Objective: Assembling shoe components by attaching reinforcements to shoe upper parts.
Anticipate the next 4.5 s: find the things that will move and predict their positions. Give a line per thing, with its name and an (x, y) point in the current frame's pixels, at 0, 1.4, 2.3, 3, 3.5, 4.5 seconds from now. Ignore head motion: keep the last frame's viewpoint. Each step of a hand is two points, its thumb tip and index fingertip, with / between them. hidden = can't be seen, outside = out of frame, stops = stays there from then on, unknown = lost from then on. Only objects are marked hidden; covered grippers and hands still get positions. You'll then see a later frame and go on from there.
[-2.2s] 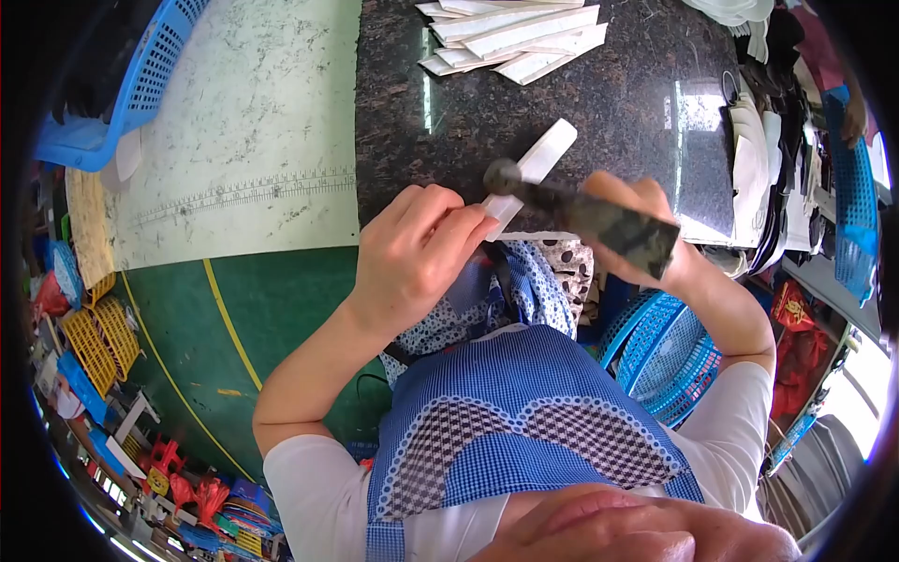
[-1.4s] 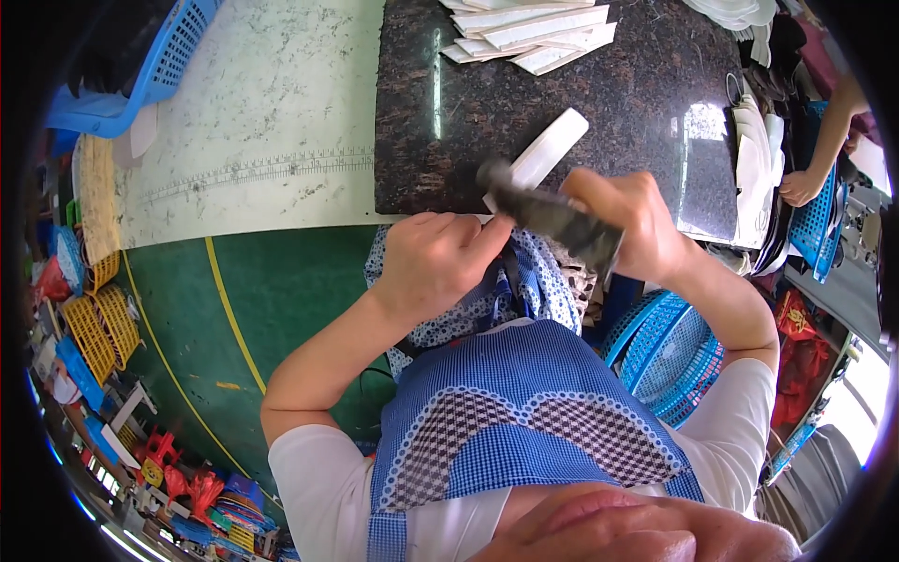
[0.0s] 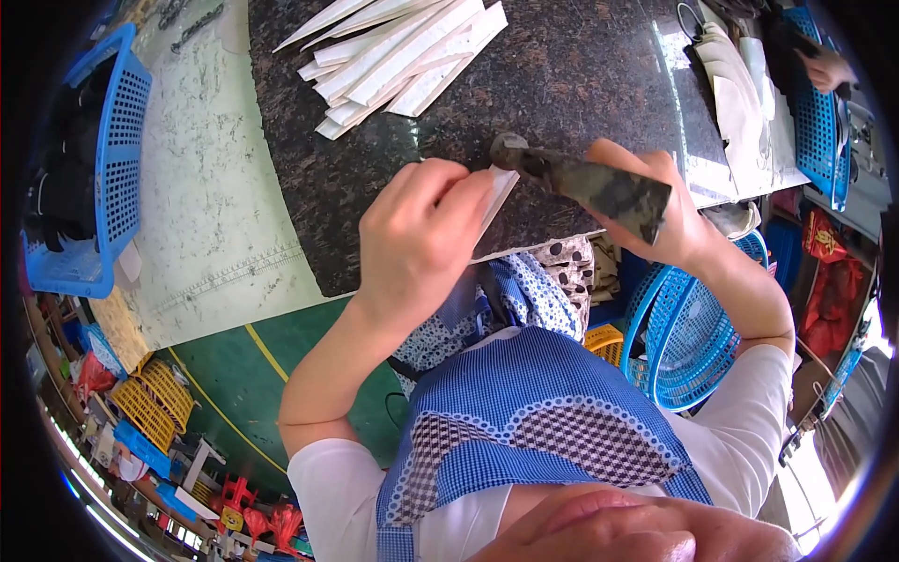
hammer with wooden handle: (579, 178) (541, 190) (519, 219) (510, 217) (712, 67) (669, 35)
folded white strip: (496, 197) (484, 174) (470, 179) (473, 178) (414, 46) hidden
pile of folded white strips: (400, 53) (400, 53) (400, 53) (400, 53) (400, 53) (339, 25)
left hand: (475, 196)/(487, 177) (443, 241)/(443, 221) (436, 251)/(425, 256) (467, 265)/(452, 277) (371, 79)/(369, 72) (301, 63)/outside
right hand: (592, 196)/(583, 169) (543, 220)/(536, 201) (510, 252)/(518, 232) (520, 250)/(509, 225) (712, 100)/(715, 118) (811, 145)/(825, 151)

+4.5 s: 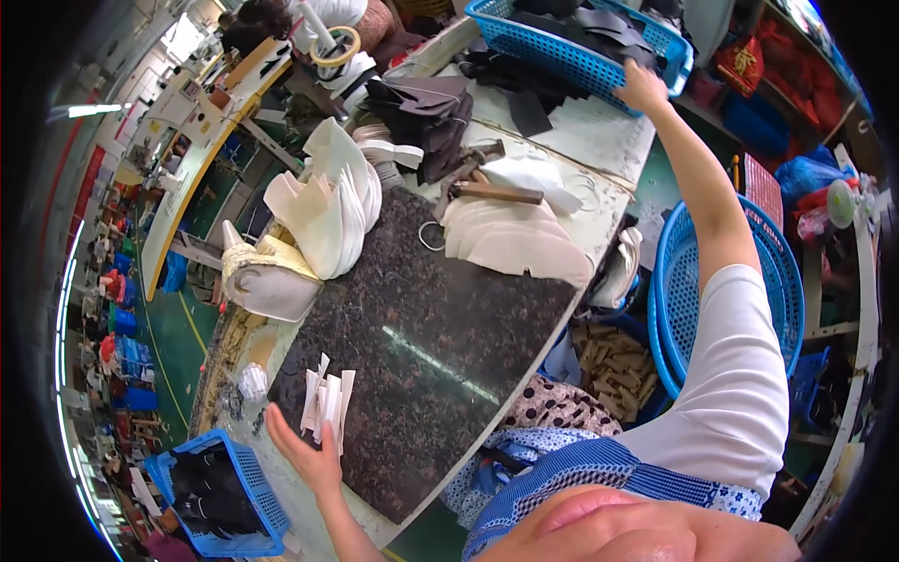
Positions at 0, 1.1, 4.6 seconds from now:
pile of folded white strips: (326, 400) hidden (300, 509)
rectangular blue basket: (579, 45) outside outside
pile of dark gray shoe uppers: (583, 28) (370, 425) (339, 345)
left hand: (325, 424)/(274, 407) outside/(273, 557) unknown
right hand: (621, 90)/(630, 71) (654, 454)/(662, 449) (364, 416)/(304, 405)

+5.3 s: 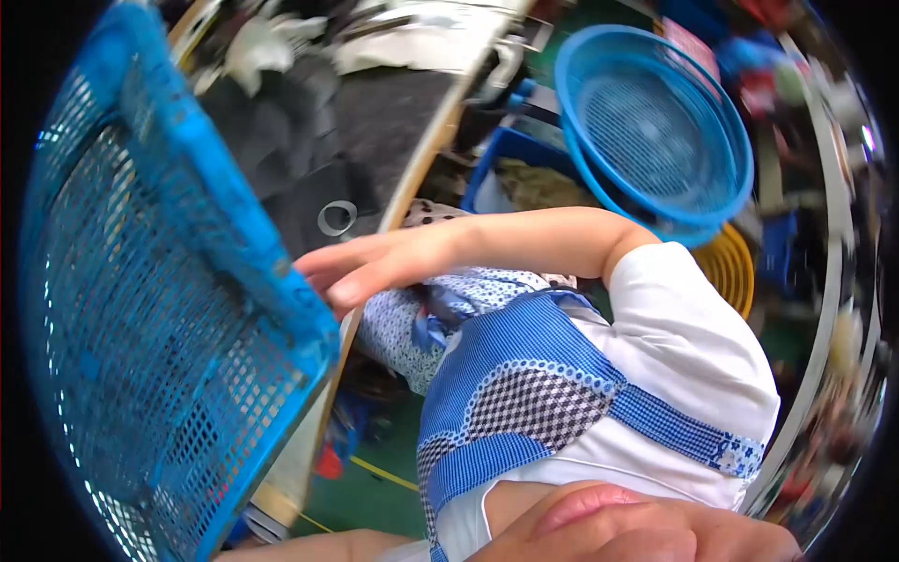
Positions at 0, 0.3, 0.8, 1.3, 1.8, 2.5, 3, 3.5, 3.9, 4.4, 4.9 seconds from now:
rectangular blue basket: (162, 309) (296, 87) (310, 93) (502, 75) (685, 84) (732, 290) (737, 234) stops
stacked round blue baskets: (652, 129) (652, 129) (644, 131) (634, 141) (634, 141) (634, 141) (634, 141) (658, 137) (661, 156) (546, 61) (301, 389)
left hand: (192, 549)/(184, 543) (83, 234)/(85, 223) (123, 182)/(129, 164) (279, 18)/outside (336, 69)/(337, 50) (396, 155)/(409, 175) (436, 172)/(446, 172) (571, 162)/(567, 158) (554, 168)/(556, 156) (250, 241)/(277, 197) (330, 524)/(327, 512)
right hand: (358, 340)/(285, 305) (664, 224)/(632, 231) (641, 224)/(634, 222) (660, 239)/(630, 205) (719, 148)/(712, 132) (702, 329)/(694, 325) (690, 292)/(671, 292) (725, 234)/(720, 227) (722, 275)/(723, 256) (720, 159)/(705, 142) (245, 195)/(239, 203)

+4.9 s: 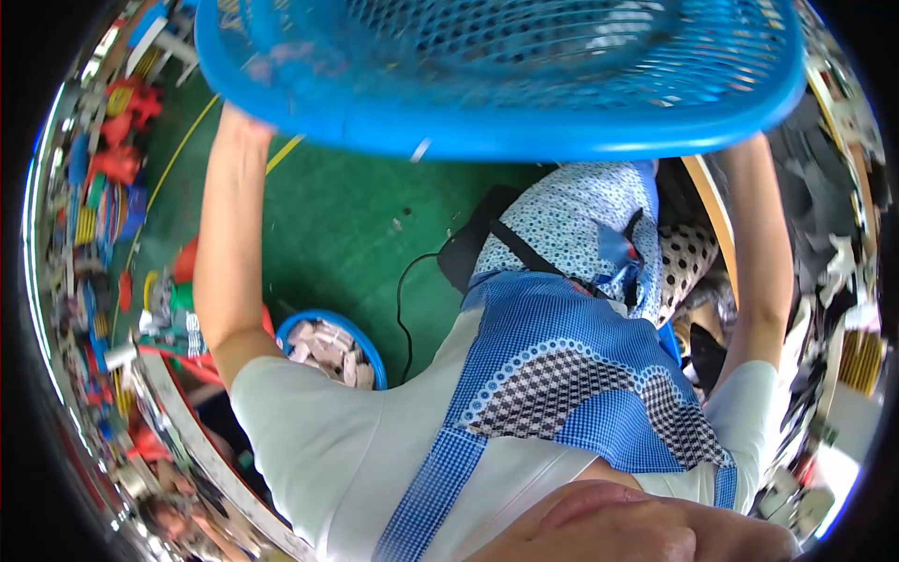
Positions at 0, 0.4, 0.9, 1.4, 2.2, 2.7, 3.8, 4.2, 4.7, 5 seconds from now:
stacked round blue baskets: (499, 63) (370, 106) (408, 139) (462, 162) stops
pile of dark gray shoe uppers: (812, 197) (812, 197) (812, 197) (812, 197) (807, 202) (790, 194) stops
dark gray shoe upper: hidden hidden hidden hidden hidden (805, 212) (765, 254) (766, 244) stops
white notched reinforcement piece: hidden hidden hidden hidden hidden hidden (796, 381) (810, 279) (781, 288) (786, 309)
left hand: (280, 49)/(303, 48) (300, 210)/(308, 199) (418, 226)/(410, 219) (419, 279)/(422, 273) (761, 217)/(801, 207) (793, 224)/(813, 206) (750, 278)/(762, 276) (816, 286)/(808, 282) (775, 277)/(785, 265) (776, 302)/(793, 294)
right hand: (698, 83)/(685, 71) (547, 44)/(527, 54) (586, 128)/(579, 134) (467, 130)/(442, 102) (763, 238)/(792, 217) (798, 292)/(820, 288) (778, 381)/(789, 396) (790, 308)/(794, 305) (788, 295)/(781, 290) (789, 313)/(778, 321)

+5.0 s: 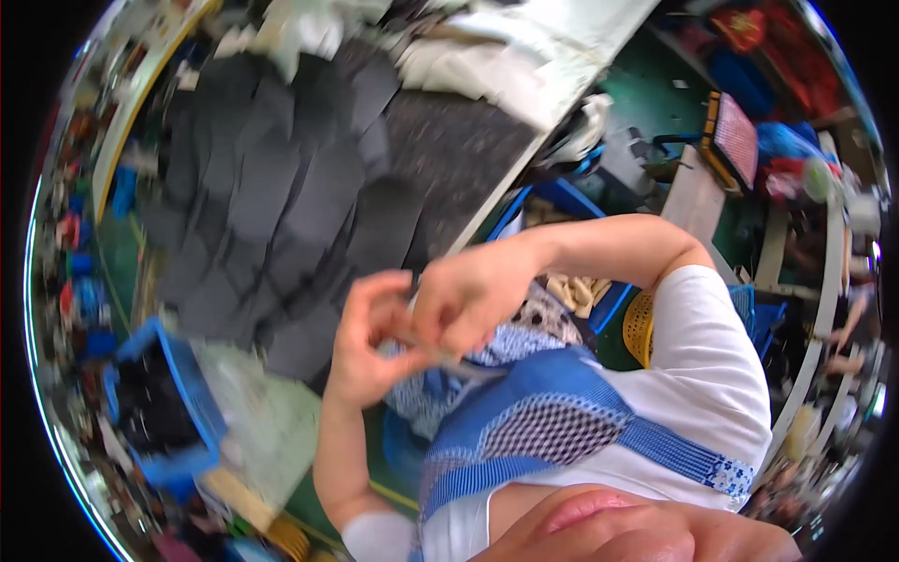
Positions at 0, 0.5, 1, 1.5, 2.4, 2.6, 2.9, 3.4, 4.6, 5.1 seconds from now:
dark gray shoe upper: hidden (293, 259) (293, 259) (293, 259) (327, 257) (274, 253) (350, 271) stops
dark gray shoe upper: hidden hidden hidden hidden hidden hidden (323, 265) (323, 265) (323, 265) (297, 253)
white notched reinforcement piece: (449, 362) (457, 337) (358, 287) (364, 276) (371, 282) (371, 282) hidden hidden hidden hidden
white notched reinforcement piece: hidden hidden hidden hidden (504, 70) (535, 45) (407, 229) (391, 352) (373, 294) (373, 294)
left hand: (442, 354)/(407, 281) (435, 395)/(431, 405) (339, 315)/(326, 324) (398, 320)/(368, 295) (335, 287)/(324, 270) (287, 310)/(278, 294) (409, 319)/(364, 276) (378, 319)/(347, 276) (348, 313)/(335, 323) (339, 269)/(299, 245)
right hand: (451, 357)/(464, 356) (540, 178)/(528, 188) (394, 257)/(416, 229) (405, 251)/(435, 213) (514, 71)/(525, 66) (554, 33)/(549, 39) (461, 206)/(454, 217) (407, 322)/(410, 322) (407, 266)/(421, 241) (402, 268)/(435, 227)

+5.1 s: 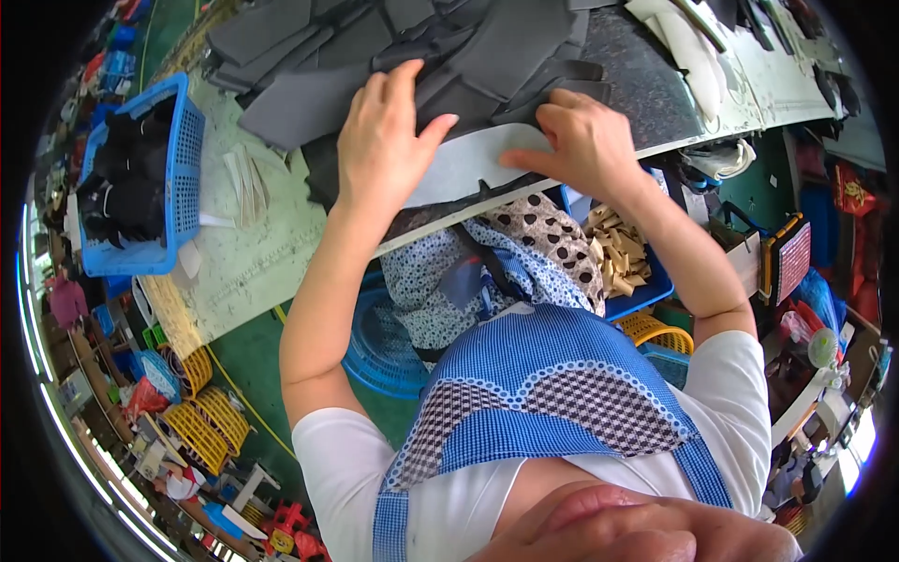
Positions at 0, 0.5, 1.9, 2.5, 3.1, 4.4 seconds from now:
dark gray shoe upper: (414, 77) (435, 79) (472, 161) stops
white notched reinforcement piece: hidden hidden (658, 38) (668, 12) (700, 3) (537, 256)
left hand: (445, 120)/(419, 71) (413, 100)/(404, 47) (394, 173)/(383, 141) (362, 209)/(362, 191) (412, 211)/(403, 179) (496, 296)/(495, 306)
right hand: (511, 157)/(566, 140) (636, 79)/(654, 72) (674, 43)/(682, 68) (683, 10)/(688, 9) (718, 20)/(711, 29) (627, 168)/(608, 169)

